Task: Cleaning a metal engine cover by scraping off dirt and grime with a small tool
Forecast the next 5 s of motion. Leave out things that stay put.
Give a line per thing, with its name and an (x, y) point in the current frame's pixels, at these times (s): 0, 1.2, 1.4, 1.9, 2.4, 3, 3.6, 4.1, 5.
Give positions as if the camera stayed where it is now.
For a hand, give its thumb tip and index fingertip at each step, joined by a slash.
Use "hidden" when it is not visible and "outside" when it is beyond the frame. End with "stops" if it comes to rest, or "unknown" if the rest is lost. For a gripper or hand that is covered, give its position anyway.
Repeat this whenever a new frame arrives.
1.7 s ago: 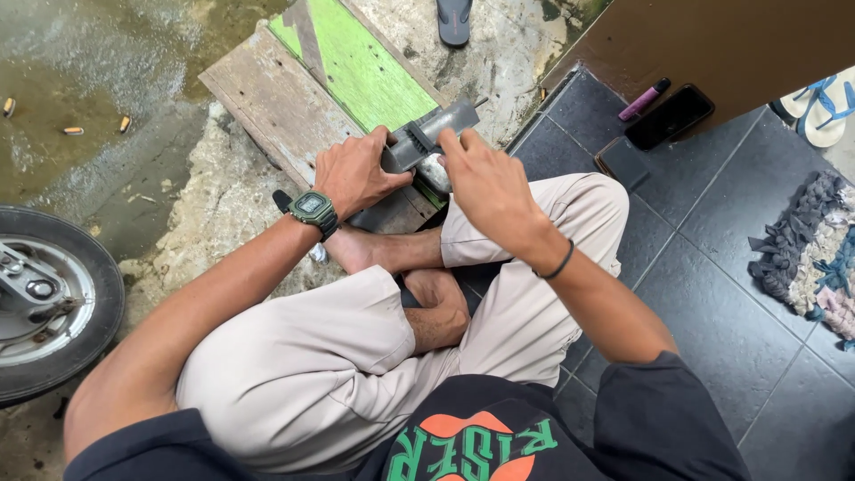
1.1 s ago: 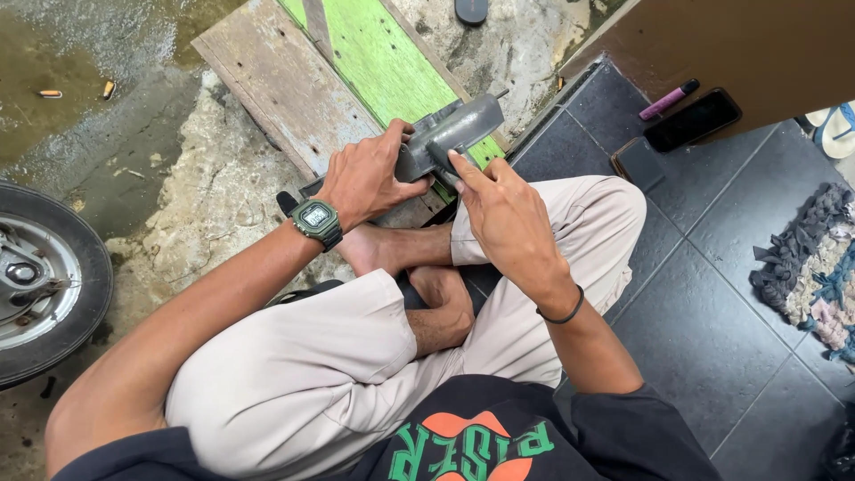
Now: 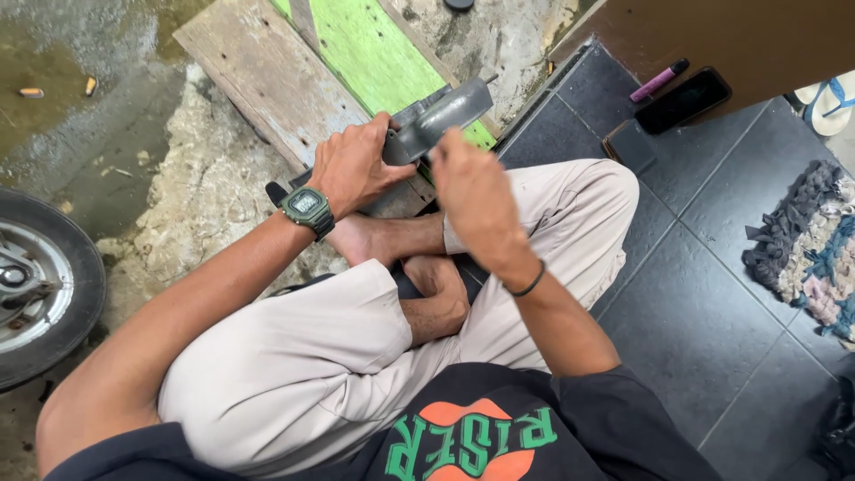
small black brush: hidden (433, 128) (411, 147) hidden hidden hidden hidden hidden (489, 74)
right hand: (439, 155)/(444, 159) (441, 143)/(449, 146) (425, 156)/(432, 162) (425, 152)/(431, 159) (435, 146)/(442, 152) (434, 146)/(442, 154) (419, 157)/(428, 161) (427, 152)/(434, 158) (440, 78)/(455, 88)

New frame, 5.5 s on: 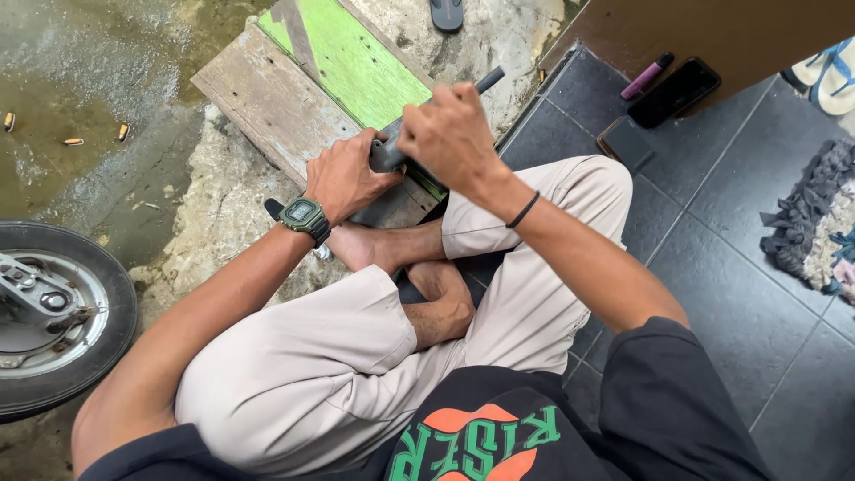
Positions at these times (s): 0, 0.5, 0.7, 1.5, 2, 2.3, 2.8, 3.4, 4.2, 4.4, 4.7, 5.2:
grey metal engine cover: (398, 143) (416, 138) (404, 142) (404, 139) (416, 137) (415, 139) (411, 138) (411, 141) (414, 137) (392, 145) (400, 141) (393, 145)
small black brush: (452, 106) (477, 95) (464, 106) (460, 95) (469, 80) (462, 80) (457, 86) (468, 96) (480, 91) (451, 114) (462, 109) (452, 112)
right hand: (403, 123)/(413, 128) (430, 92)/(441, 102) (408, 106)/(429, 115) (403, 114)/(433, 112) (428, 88)/(438, 98) (420, 90)/(431, 100) (416, 94)/(427, 101) (417, 94)/(432, 104) (437, 83)/(446, 94) (403, 108)/(419, 120) (411, 103)/(431, 117) (399, 118)/(425, 124)

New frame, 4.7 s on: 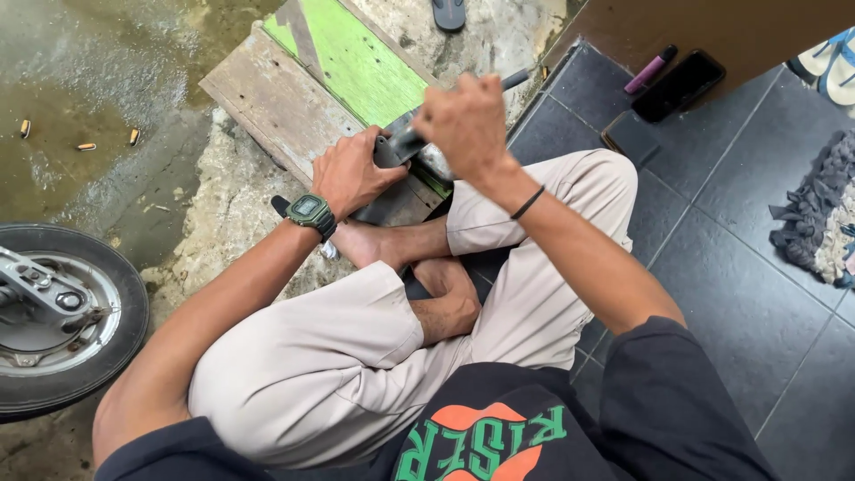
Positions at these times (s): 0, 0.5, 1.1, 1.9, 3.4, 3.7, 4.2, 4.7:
grey metal engine cover: (403, 139) (397, 143) (419, 130) (422, 129) (422, 140) (420, 135) (416, 126) (411, 131)
small black brush: (465, 107) (456, 109) (502, 80) (514, 70) (550, 71) (533, 75) (526, 74) (561, 85)
right hand: (414, 102)/(434, 115) (403, 116)/(429, 122) (444, 76)/(458, 84) (457, 68)/(472, 74) (472, 92)/(487, 112) (471, 89)/(475, 112) (455, 93)/(468, 112) (488, 96)/(494, 120)

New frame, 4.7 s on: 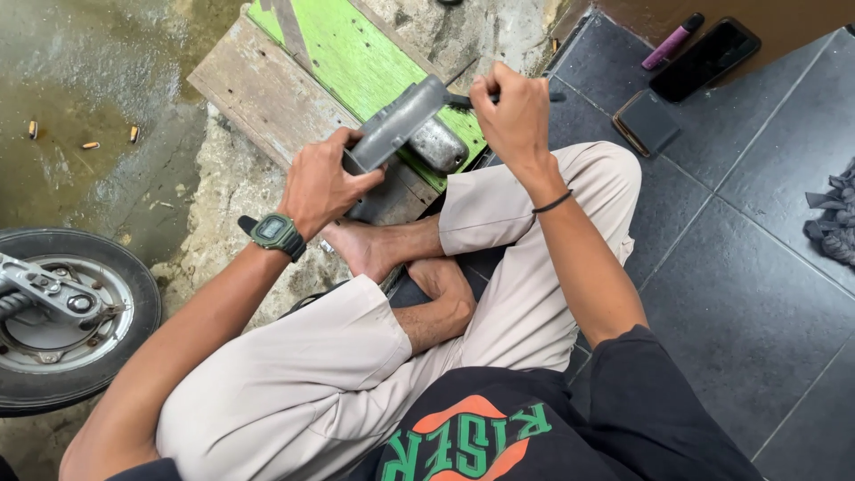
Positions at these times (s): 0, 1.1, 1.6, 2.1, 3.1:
grey metal engine cover: (398, 123) (401, 112) (405, 113) (405, 115) (377, 97)
small black brush: (502, 99) (460, 141) stops
left hand: (376, 173)/(359, 137) (391, 158)/(366, 133) (393, 158)/(369, 134) (387, 160)/(365, 101) (348, 111)/(340, 94)
right hand: (479, 79)/(487, 104) (433, 175)/(452, 140) (439, 150)/(459, 141) (486, 123)/(488, 114) (432, 173)/(452, 145)

